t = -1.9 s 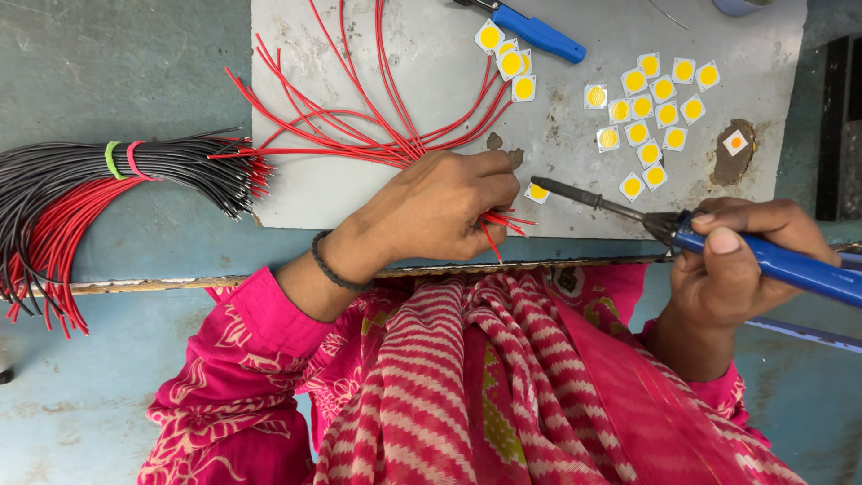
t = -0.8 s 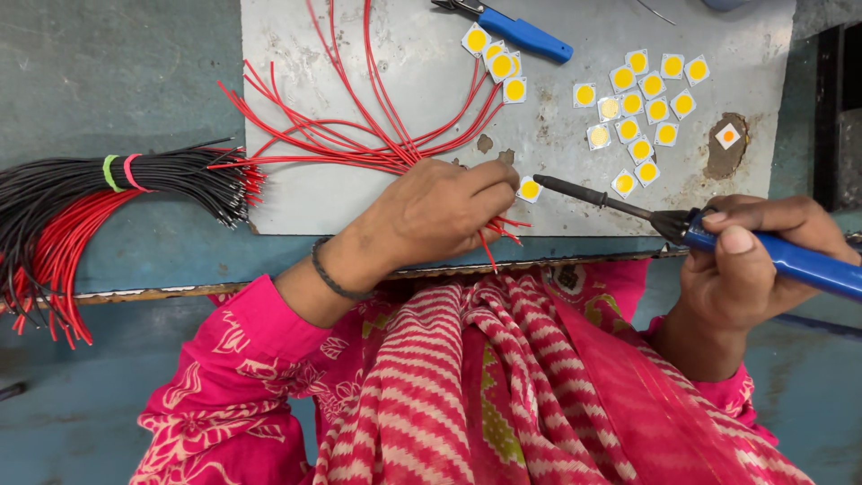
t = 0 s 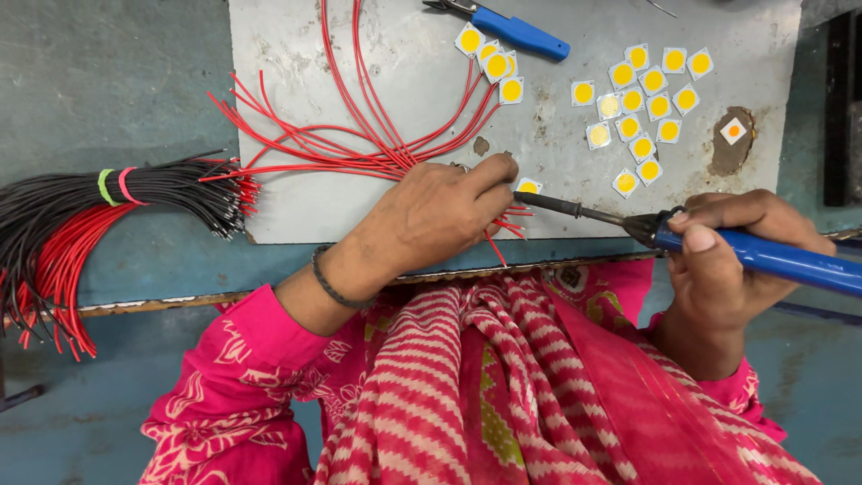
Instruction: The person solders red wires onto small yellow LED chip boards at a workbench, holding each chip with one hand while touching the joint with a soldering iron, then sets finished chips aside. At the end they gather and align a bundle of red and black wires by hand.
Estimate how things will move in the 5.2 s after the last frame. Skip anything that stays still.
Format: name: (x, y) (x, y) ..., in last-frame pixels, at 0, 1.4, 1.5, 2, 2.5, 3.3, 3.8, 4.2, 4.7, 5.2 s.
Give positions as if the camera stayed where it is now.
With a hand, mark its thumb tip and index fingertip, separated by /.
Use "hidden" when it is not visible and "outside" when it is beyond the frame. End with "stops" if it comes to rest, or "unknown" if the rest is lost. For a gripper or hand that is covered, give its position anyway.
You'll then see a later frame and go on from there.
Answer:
blue soldering iron: (700, 238) (684, 256) (686, 258) (685, 257) (688, 255) (613, 89) (595, 115) (585, 132) (590, 139) (724, 222)
bunch of loose red wires: (384, 163) (383, 172) (384, 171) (383, 172) (383, 171) (361, 166) (364, 162) (368, 164) (373, 161) (379, 160)
yellow LED chip: (528, 189) (528, 197) (528, 197) (528, 195) (528, 195) (510, 92) stops
yellow LED chip: (583, 93) (583, 93) (583, 93) (583, 93) (583, 93) (576, 101) (538, 165) (527, 178) stops
left hand: (489, 207)/(492, 195) (492, 231)/(492, 219) (494, 232)/(492, 220) (491, 229)/(492, 216) (493, 225)/(493, 213) (491, 165)/(490, 139) (496, 192)/(513, 169) (494, 204)/(492, 189) (502, 214)/(510, 180) (501, 210)/(516, 175)
right hand: (699, 222)/(700, 225) (675, 234)/(682, 234) (673, 237)/(680, 239) (691, 239)/(694, 241) (688, 239)/(691, 239) (598, 142)/(600, 100) (543, 181)/(582, 148) (528, 192)/(574, 159) (542, 187)/(578, 156) (777, 230)/(774, 213)

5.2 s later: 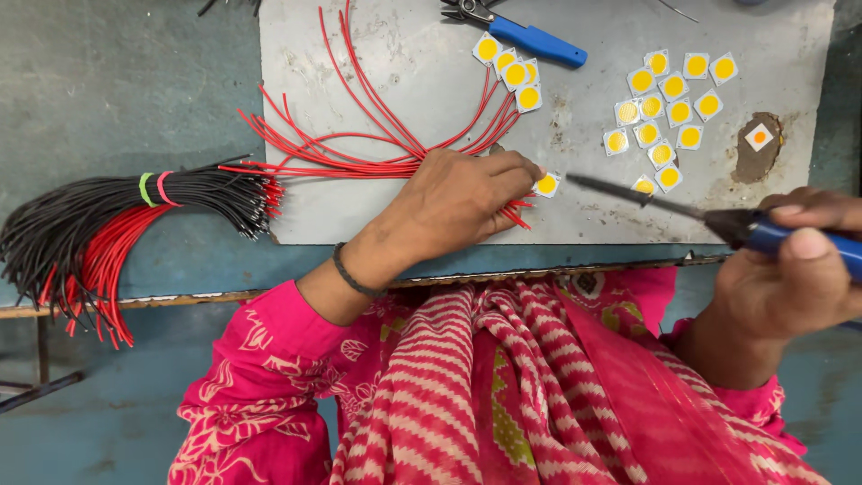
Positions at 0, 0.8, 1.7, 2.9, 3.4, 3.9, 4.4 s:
blue soldering iron: (748, 230) (701, 243) (701, 237) (660, 132) (627, 125) (613, 128) (608, 133)
yellow LED chip: (545, 183) (548, 181) (549, 182) (542, 122) (557, 144) stops
yellow LED chip: (616, 140) (616, 140) (616, 140) (591, 155) (570, 171) (551, 178) (547, 177)
left hand: (517, 215)/(532, 180) (519, 210)/(533, 180) (519, 210)/(532, 181) (502, 150)/(513, 124) (528, 203)/(531, 184) (523, 198)/(523, 179) (519, 211)/(523, 184)
right hand: (803, 239)/(801, 222) (691, 235)/(698, 225) (700, 227)/(703, 219) (630, 170)/(648, 143) (575, 187)/(607, 148) (562, 186)/(598, 151) (554, 188)/(590, 153)

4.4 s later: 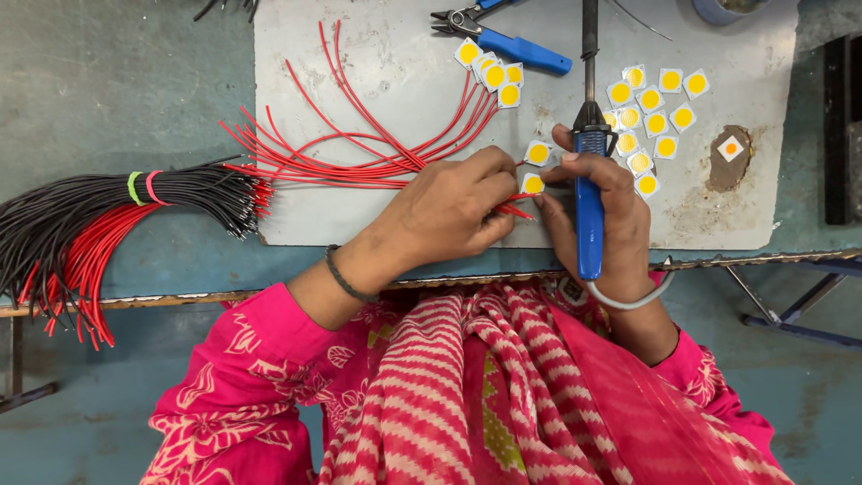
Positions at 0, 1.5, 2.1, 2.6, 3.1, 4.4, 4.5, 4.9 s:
blue soldering iron: (590, 141) (682, 245) (685, 255) (685, 254) (694, 253) (622, 130) (611, 136) (595, 143)
yellow LED chip: (532, 183) (532, 189) (531, 187) (532, 187) (531, 188) (524, 113) stops
yellow LED chip: (625, 143) (625, 143) (625, 143) (625, 143) (625, 143) (568, 171) (556, 176) (541, 181)
left hand: (506, 216)/(509, 190) (508, 221)/(516, 195) (505, 226)/(514, 197) (505, 228)/(518, 199) (508, 226)/(515, 198) (510, 196)/(515, 174) (504, 203)/(506, 183) (505, 207)/(507, 187)
right hand: (539, 195)/(572, 160) (668, 227)/(673, 220) (675, 237)/(683, 228) (658, 233)/(666, 222) (682, 238)/(687, 228) (570, 187)/(605, 147) (560, 189)/(595, 151) (546, 196)/(579, 157)

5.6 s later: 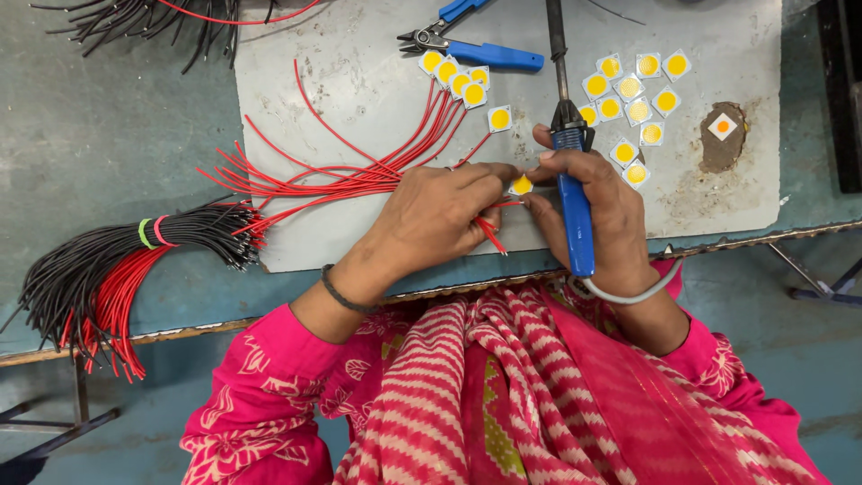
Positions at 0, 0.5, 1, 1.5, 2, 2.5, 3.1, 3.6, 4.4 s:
blue soldering iron: (570, 143) (709, 199) (679, 213) (674, 245) (684, 235) (687, 241) (742, 216) (733, 193) (720, 161)
left hand: (494, 210)/(499, 191) (498, 204)/(512, 181) (502, 204)/(516, 172) (502, 202)/(515, 176) (503, 200)/(512, 180) (502, 200)/(509, 184) (503, 195)/(512, 180) (505, 188)/(509, 172) unknown
right hand: (528, 198)/(553, 156) (749, 215)/(744, 191) (705, 200)/(703, 200) (655, 233)/(669, 222) (661, 220)/(672, 214) (661, 227)/(676, 220) (799, 225)/(785, 211) (847, 140)/(853, 128) (690, 139)/(711, 112)

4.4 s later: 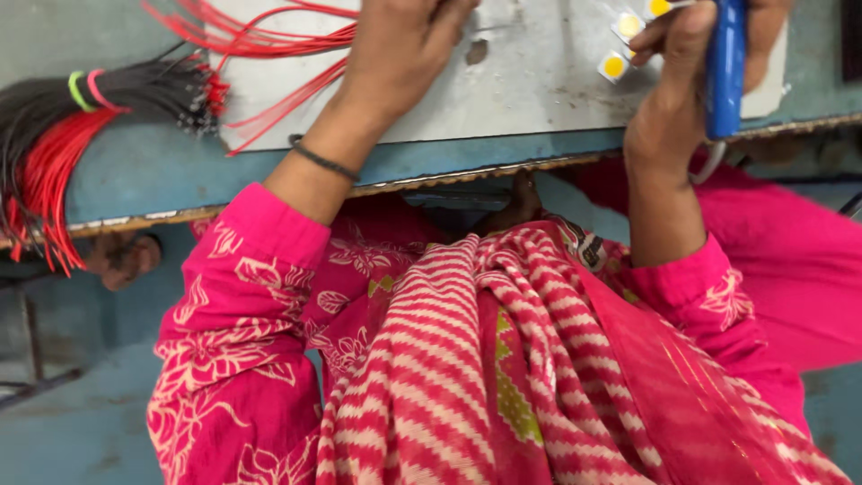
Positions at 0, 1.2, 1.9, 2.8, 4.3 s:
blue soldering iron: (727, 34) outside outside outside outside
bunch of loose red wires: hidden (333, 43) (339, 56) (347, 58) (346, 59)
yellow LED chip: outside outside outside (532, 44) (532, 44)
right hand: (699, 5)/outside (639, 20)/outside (610, 42)/outside (652, 22)/outside outside

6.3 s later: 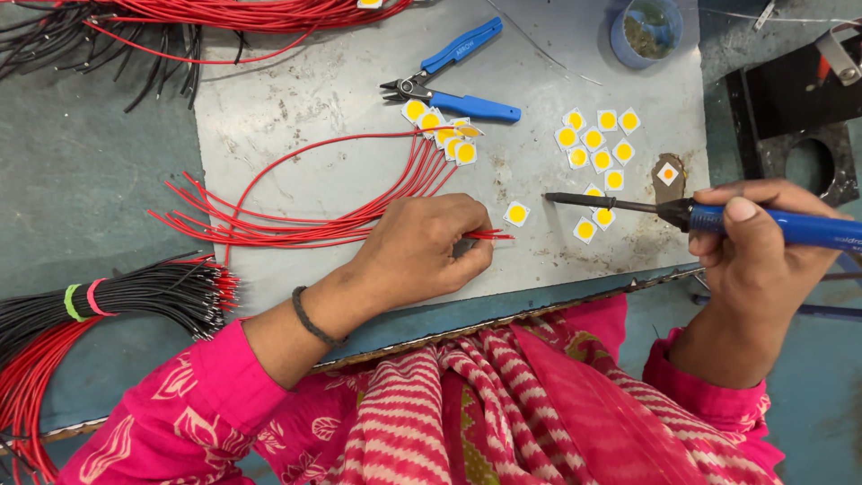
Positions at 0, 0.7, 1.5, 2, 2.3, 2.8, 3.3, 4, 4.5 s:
blue soldering iron: (707, 218) (730, 220) (702, 227) (567, 180) (583, 218) (647, 256) (647, 263) (559, 193) (569, 192)
bunch of loose red wires: (343, 226) (339, 227) (336, 217) (325, 220) (327, 221) (308, 218) (314, 219) (332, 215) (338, 213)
yellow LED chip: (516, 213) (516, 213) (516, 213) (516, 214) (511, 237) (511, 237) (511, 237) (510, 237) (509, 230)
left hand: (482, 243)/(477, 232) (479, 239)/(475, 228) (483, 238)/(486, 219) (483, 263)/(491, 236) (484, 250)/(488, 225) (453, 171)/(445, 170) (463, 178)/(446, 172) (478, 230)/(471, 215) (484, 258)/(491, 228)
right hand: (740, 200)/(717, 207) (787, 243)/(747, 235) (753, 244)/(722, 228) (545, 216)/(553, 196) (548, 253)/(573, 234) (683, 272)/(682, 247) (691, 257)/(681, 250) (521, 246)/(550, 207) (539, 234)/(566, 198)

